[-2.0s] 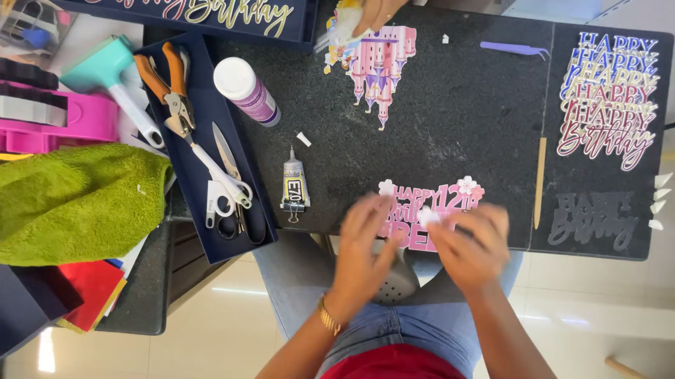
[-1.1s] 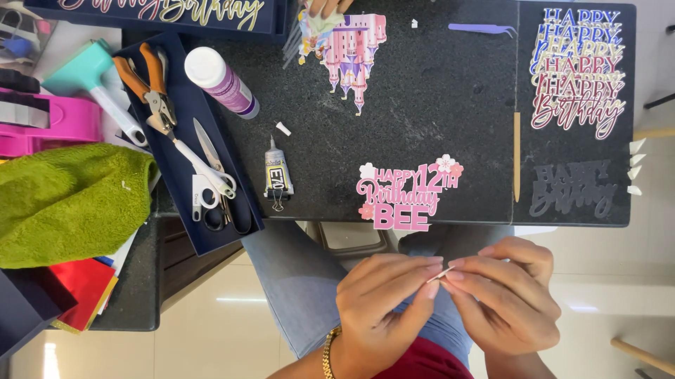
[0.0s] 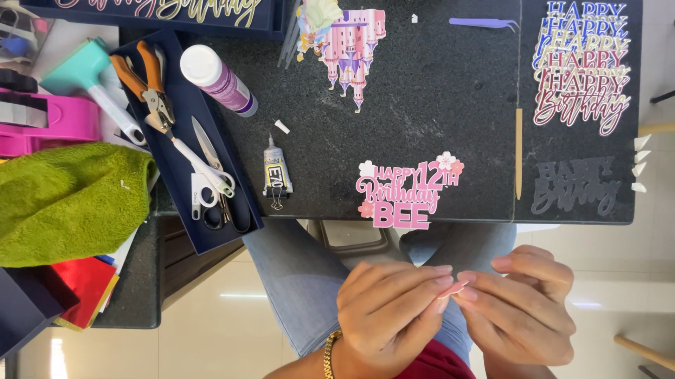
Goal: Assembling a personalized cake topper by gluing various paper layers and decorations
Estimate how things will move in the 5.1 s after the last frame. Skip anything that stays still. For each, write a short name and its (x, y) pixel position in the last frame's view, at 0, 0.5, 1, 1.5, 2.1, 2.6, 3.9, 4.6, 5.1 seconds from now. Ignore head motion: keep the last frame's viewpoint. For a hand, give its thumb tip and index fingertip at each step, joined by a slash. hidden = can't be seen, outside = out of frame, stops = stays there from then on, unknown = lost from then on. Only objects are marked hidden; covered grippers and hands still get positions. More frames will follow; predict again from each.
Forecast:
pink paper flower with white back: (454, 288) (454, 291) (457, 296) (456, 301) (470, 318) (481, 334) (471, 338) stops
left hand: (439, 285)/(449, 283) (439, 294)/(446, 283) (440, 301)/(448, 291) (440, 303)/(449, 294) (467, 320)/(465, 319) (473, 350)/(476, 343) (459, 346)/(458, 339) (451, 342)/(454, 334) (452, 344)/(455, 338)
right hand: (460, 285)/(462, 291) (455, 279)/(459, 289) (476, 285)/(464, 299) (471, 302)/(480, 303) (481, 316)/(479, 306) (477, 334)/(488, 330) (480, 347)/(478, 339) (480, 345)/(470, 339) (475, 344)/(469, 340)

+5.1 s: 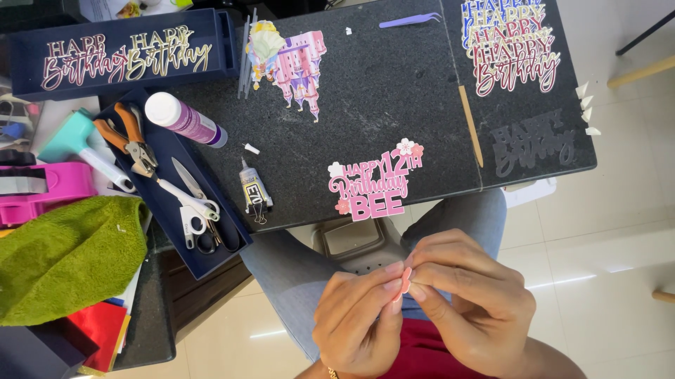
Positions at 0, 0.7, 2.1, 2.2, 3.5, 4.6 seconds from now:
pink paper flower with white back: (406, 280) (402, 283) (410, 263) (412, 263) (457, 337) (334, 169)
left hand: (396, 290)/(399, 285) (396, 293)/(396, 285) (407, 268)/(405, 265) (409, 268)/(408, 265) (444, 328)/(440, 343) (321, 179)/(320, 174)
right hand: (411, 284)/(409, 283) (409, 286)/(405, 283) (420, 259)/(418, 255) (421, 257)/(421, 257) (458, 356)/(455, 306) (337, 176)/(334, 161)

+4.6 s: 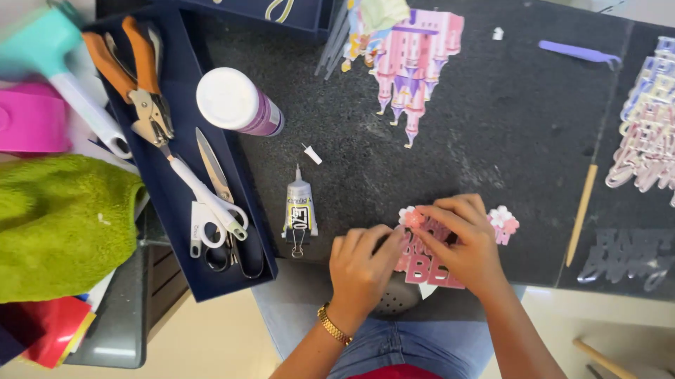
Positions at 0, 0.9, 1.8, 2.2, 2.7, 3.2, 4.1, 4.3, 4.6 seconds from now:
pink paper flower with white back: (415, 218) (407, 216) (406, 212) (408, 213) (410, 212) (408, 214) (410, 214) (418, 218) (432, 235)
left hand: (403, 237)/(403, 229) (400, 226)/(396, 218) (399, 227)/(404, 213) (403, 229)/(397, 212) (403, 223)/(402, 208) (405, 228)/(394, 211) (404, 228)/(399, 210) (404, 237)/(390, 213) (410, 237)/(412, 233)
right hand: (415, 227)/(419, 210) (410, 224)/(412, 205) (411, 222)/(413, 206) (410, 222)/(415, 206) (412, 220)/(413, 205) (411, 220)/(414, 204) (411, 224)/(417, 208) (414, 226)/(426, 208) (424, 242)/(446, 229)

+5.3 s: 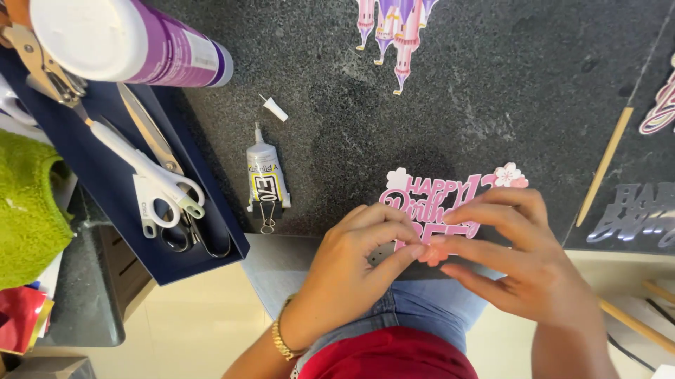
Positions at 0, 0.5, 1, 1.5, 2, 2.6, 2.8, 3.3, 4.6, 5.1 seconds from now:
pink paper flower with white back: (432, 252) (430, 261) (405, 181) (397, 175) stops
left hand: (421, 250)/(422, 246) (420, 256)/(426, 247) (378, 197)/(375, 188) (371, 191)/(385, 176) (372, 192)/(388, 174) (372, 194)/(389, 172) (372, 194)/(390, 171) (381, 190)/(381, 168) (377, 187)/(396, 176) (383, 196)/(394, 177)
right hand: (445, 265)/(436, 245) (430, 268)/(436, 253) (406, 187)/(407, 167) (401, 182)/(401, 161) (398, 184)/(402, 162) (404, 186)/(402, 175) (405, 181)/(405, 176) (406, 181)/(405, 174) (408, 182)/(403, 172) (468, 176)/(457, 168)

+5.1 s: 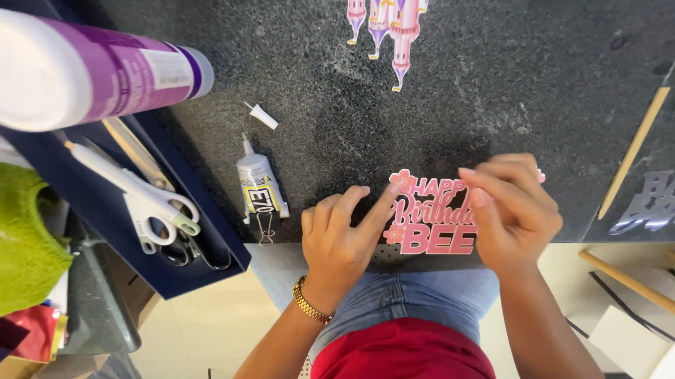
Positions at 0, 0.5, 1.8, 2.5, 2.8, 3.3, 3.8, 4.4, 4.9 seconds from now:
pink paper flower with white back: (393, 235) hidden (380, 227) (459, 360) outside outside outside outside outside
left hand: (384, 205)/(395, 185) (400, 229)/(411, 195) (370, 276)/(369, 264) (343, 279)/(344, 287) outside outside outside outside outside
right hand: (475, 183)/(463, 175) (431, 215)/(428, 208) (384, 250)/(385, 241) outside outside outside outside outside outside

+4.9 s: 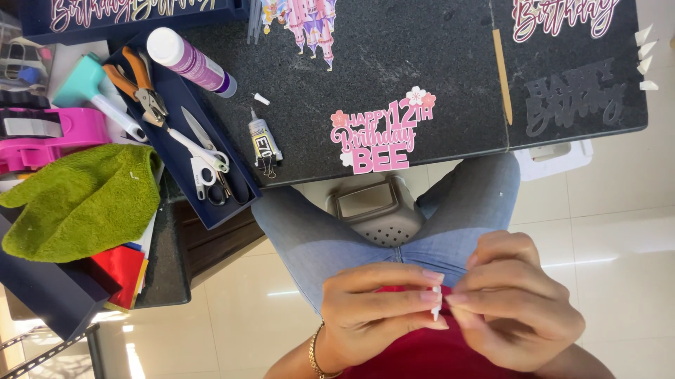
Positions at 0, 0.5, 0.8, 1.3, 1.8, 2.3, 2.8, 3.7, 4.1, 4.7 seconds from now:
pink paper flower with white back: (437, 302) (428, 293) (433, 299) (433, 297) (430, 293) (425, 287) (423, 286) (418, 269) (407, 273) (414, 285)
left hand: (437, 314)/(434, 299) (436, 313)/(425, 289) (441, 320)/(432, 292) (439, 312)/(431, 288) (434, 305)/(429, 287) (431, 300)/(424, 280) (429, 304)/(423, 279) (420, 284)/(416, 266) (409, 295)/(404, 263) (416, 298)/(409, 293)
right hand: (459, 303)/(461, 298) (489, 374)/(496, 370) (450, 300)/(447, 286) (442, 292)/(440, 285) (449, 287)/(437, 285) (434, 287)/(438, 280) (434, 292)/(431, 283) (438, 262)/(432, 269) (469, 319)/(455, 331) (429, 292)/(427, 285)

